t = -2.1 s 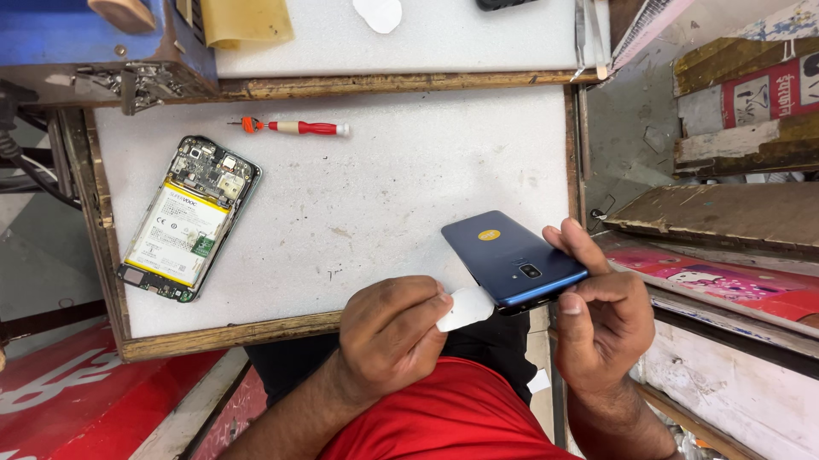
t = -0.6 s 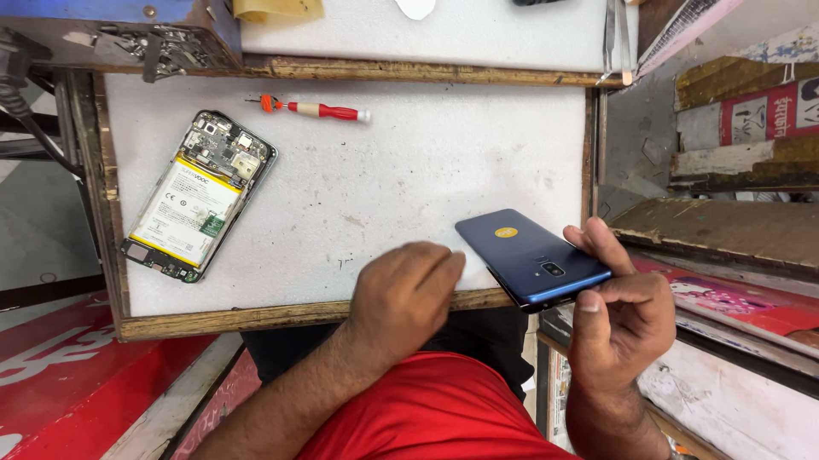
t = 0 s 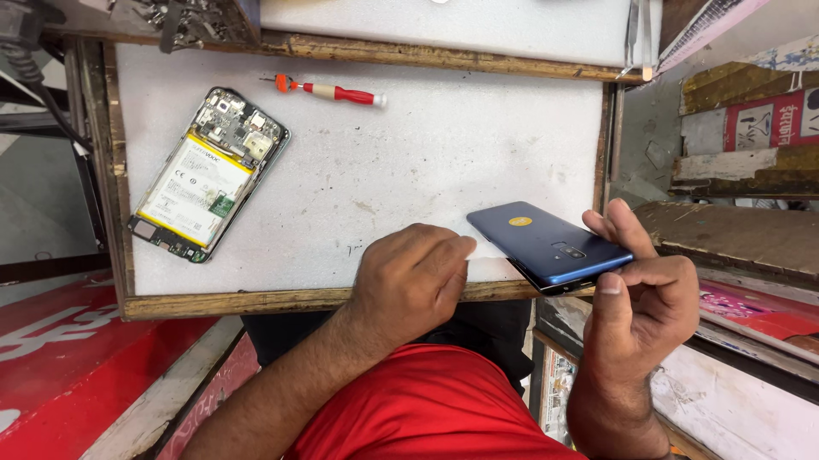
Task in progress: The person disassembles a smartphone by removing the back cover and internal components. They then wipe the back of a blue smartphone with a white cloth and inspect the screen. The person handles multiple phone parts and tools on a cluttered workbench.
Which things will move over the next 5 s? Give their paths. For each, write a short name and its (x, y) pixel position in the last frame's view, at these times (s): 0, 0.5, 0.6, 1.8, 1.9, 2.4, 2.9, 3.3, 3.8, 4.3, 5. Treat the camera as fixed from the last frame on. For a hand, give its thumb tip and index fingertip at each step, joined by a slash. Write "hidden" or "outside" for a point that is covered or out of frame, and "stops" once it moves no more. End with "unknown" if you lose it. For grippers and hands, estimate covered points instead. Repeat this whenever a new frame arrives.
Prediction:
blue smartphone with loose screen: (548, 247) (546, 247) (543, 244) (543, 241) (544, 243) (511, 248) (498, 236) (501, 213) (513, 214) (517, 215) (498, 248)
thin white plastic pry card: (485, 262) (490, 261) (486, 258) (476, 246) (475, 243) (473, 227) (462, 198) (385, 234) (457, 275) (476, 263) (464, 275)
left hand: (459, 255)/(466, 245) (469, 246)/(473, 241) (460, 242)/(466, 238) (448, 247)/(458, 244) (457, 246)/(464, 240) (457, 222)/(470, 212) (440, 194)/(459, 178) (370, 245)/(373, 225) (448, 279)/(447, 269) (468, 268)/(461, 262) (437, 274)/(432, 280)
right hand: (613, 267)/(622, 274) (606, 266)/(618, 275) (602, 265)/(613, 276) (602, 268)/(614, 274) (611, 265)/(611, 267) (569, 308)/(552, 296) (520, 274)/(511, 259) (526, 245)/(532, 190) (537, 232)/(585, 191) (539, 243)/(595, 201) (500, 288)/(549, 245)

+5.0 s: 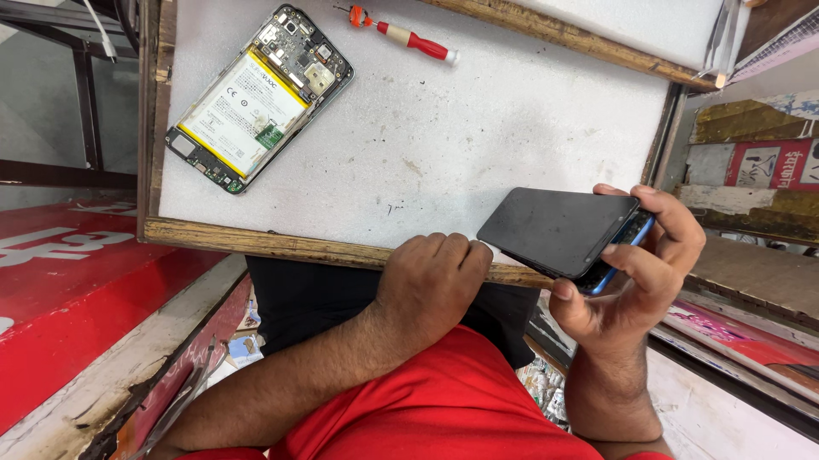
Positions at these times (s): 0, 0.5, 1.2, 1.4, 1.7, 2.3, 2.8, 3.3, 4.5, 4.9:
blue smartphone with loose screen: (563, 235) (568, 236) (565, 240) (561, 242) (559, 241) (587, 217) (582, 273) (573, 274) (578, 273) (573, 279)
thin white plastic pry card: (509, 258) (498, 265) hidden hidden hidden hidden (496, 250) (510, 278) (514, 289) (498, 230)
left hand: (472, 255)/(467, 260) (491, 269)/(485, 261) (484, 251)/(476, 256) (476, 253)/(471, 259) (471, 257)/(466, 266) (459, 215)/(458, 204) (485, 252)/(485, 240) (499, 277)/(497, 267) (503, 289)/(503, 277) (493, 276)/(480, 278)
right hand: (561, 276)/(617, 241) (571, 278)/(633, 242) (565, 289)/(620, 251) (559, 292)/(617, 252) (555, 286)/(612, 247) (652, 247)/(657, 230) (652, 294)/(652, 294) (647, 296)/(646, 298) (657, 279)/(645, 288) (646, 288)/(639, 299)

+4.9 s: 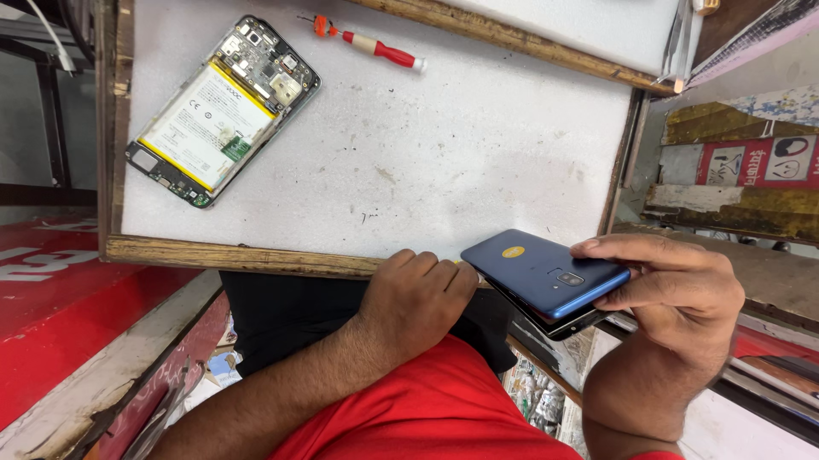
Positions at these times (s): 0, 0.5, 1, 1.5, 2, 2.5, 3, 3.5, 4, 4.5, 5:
blue smartphone with loose screen: (544, 279) (540, 282) (526, 260) (537, 260) (531, 259) (532, 259) (556, 270) (587, 214) (604, 214) (597, 210) (593, 207)
thin white plastic pry card: (470, 233) (446, 159) (421, 81) (421, 81) (421, 81) (421, 81) (421, 81) (421, 81) (453, 140) (524, 222) (514, 219)
light blue protective film: hidden hidden hidden hidden hidden hidden hidden hidden (665, 222) (602, 244) (600, 241)
left hand: (467, 279)/(455, 281) (424, 242)/(432, 228) (542, 306)/(564, 278) (525, 327)/(537, 310) (502, 316)/(518, 315) (488, 318)/(504, 317) (503, 266)/(546, 260) (388, 119)/(400, 90) (461, 144)/(452, 132) (506, 230)/(509, 218) (491, 225)/(489, 214)
right hand: (613, 285)/(607, 296) (612, 294)/(610, 302) (571, 294)/(567, 288) (569, 322)/(569, 304) (574, 318)/(567, 300) (586, 323)/(579, 300) (552, 339)/(564, 312) (550, 263)/(594, 232) (586, 250)/(628, 232) (579, 248)/(630, 226) (575, 238)/(615, 219)

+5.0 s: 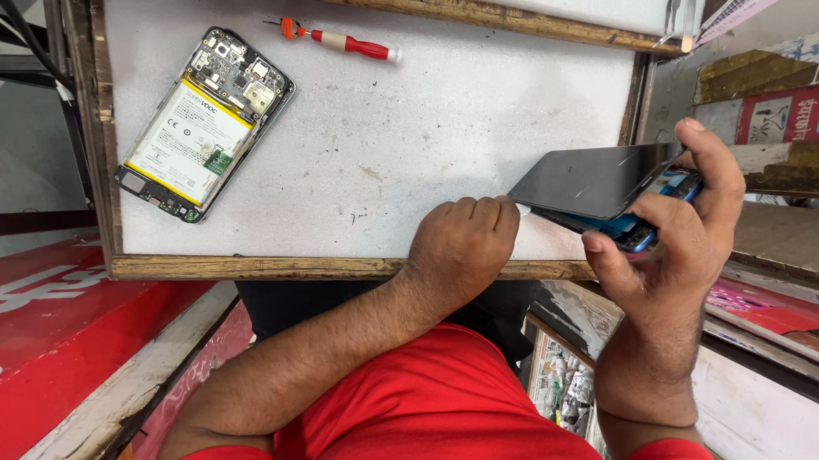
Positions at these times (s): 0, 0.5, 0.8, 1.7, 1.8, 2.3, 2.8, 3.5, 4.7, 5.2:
blue smartphone with loose screen: (599, 192) (603, 189) (602, 189) (603, 191) (605, 189) (598, 188) (614, 179) (597, 183) (595, 192) (616, 195)
thin white plastic pry card: (520, 210) (502, 216) (527, 214) hidden hidden hidden (397, 161) stops
light blue protective film: (609, 226) (618, 223) (617, 223) (621, 224) (624, 225) (623, 225) (608, 226) (568, 247) hidden hidden
left hand: (498, 217)/(496, 206) (469, 235)/(479, 213) (513, 220)/(512, 206) (478, 230)/(472, 238) (461, 228)/(453, 237) (429, 189)/(423, 174) (599, 241)/(608, 230) (569, 272)/(558, 263) (134, 205)/(98, 168) (551, 243)/(629, 170)
right hand: (582, 225)/(625, 202) (592, 220)/(634, 199) (593, 222)/(629, 198) (599, 223)/(637, 198) (602, 224)/(641, 201) (601, 228)/(632, 204) (606, 224)/(623, 196) (593, 236)/(629, 192) (592, 238)/(637, 199) (588, 238)/(625, 187)

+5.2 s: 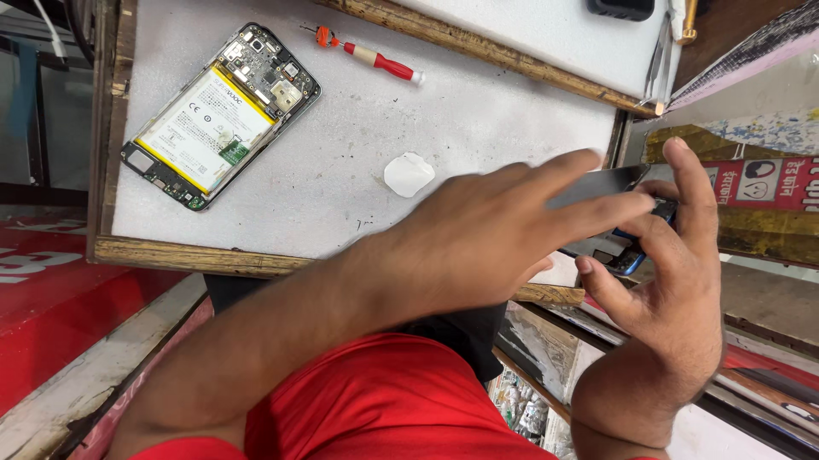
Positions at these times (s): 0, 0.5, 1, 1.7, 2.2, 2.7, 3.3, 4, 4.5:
blue smartphone with loose screen: (604, 220) (607, 215) (576, 243) (574, 246) (577, 245) (579, 251) (575, 245) stops
thin white plastic pry card: (408, 174) (408, 174) (408, 174) (413, 165) (490, 225) (505, 230) (506, 223) (489, 216) (477, 211)
left hand: (552, 256)/(635, 195) (560, 241)/(666, 173) (437, 172)/(444, 132) (389, 176)/(396, 134) (473, 222)/(489, 207) (480, 232)/(496, 215) (478, 225)/(483, 214) (476, 229)/(473, 226) (446, 223)/(450, 216)
right hand: (577, 257)/(612, 214) (589, 246)/(624, 209) (638, 271)/(622, 272) (636, 287)/(612, 282) (600, 320)/(604, 285) (599, 320)/(598, 278) (592, 316)/(594, 276) (585, 322)/(583, 280) (590, 315)/(586, 272)

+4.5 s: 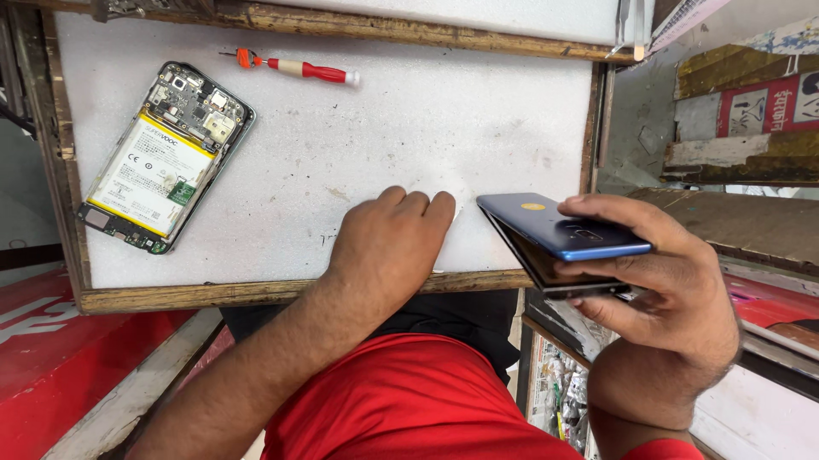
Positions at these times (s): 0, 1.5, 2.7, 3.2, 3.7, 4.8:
blue smartphone with loose screen: (557, 236) (568, 230) (560, 231) (568, 239) (572, 236) (484, 144)
thin white plastic pry card: (457, 211) hidden (403, 196) stops
left hand: (427, 227)/(429, 220) (413, 197)/(415, 172) (516, 260)/(543, 239) (523, 289)/(546, 277) (538, 291)/(553, 281) (437, 144)/(423, 69)
right hand: (583, 310)/(571, 266) (597, 285)/(584, 248) (615, 327)/(547, 255) (611, 289)/(568, 264) (670, 292)/(571, 275) (485, 214)/(552, 129)

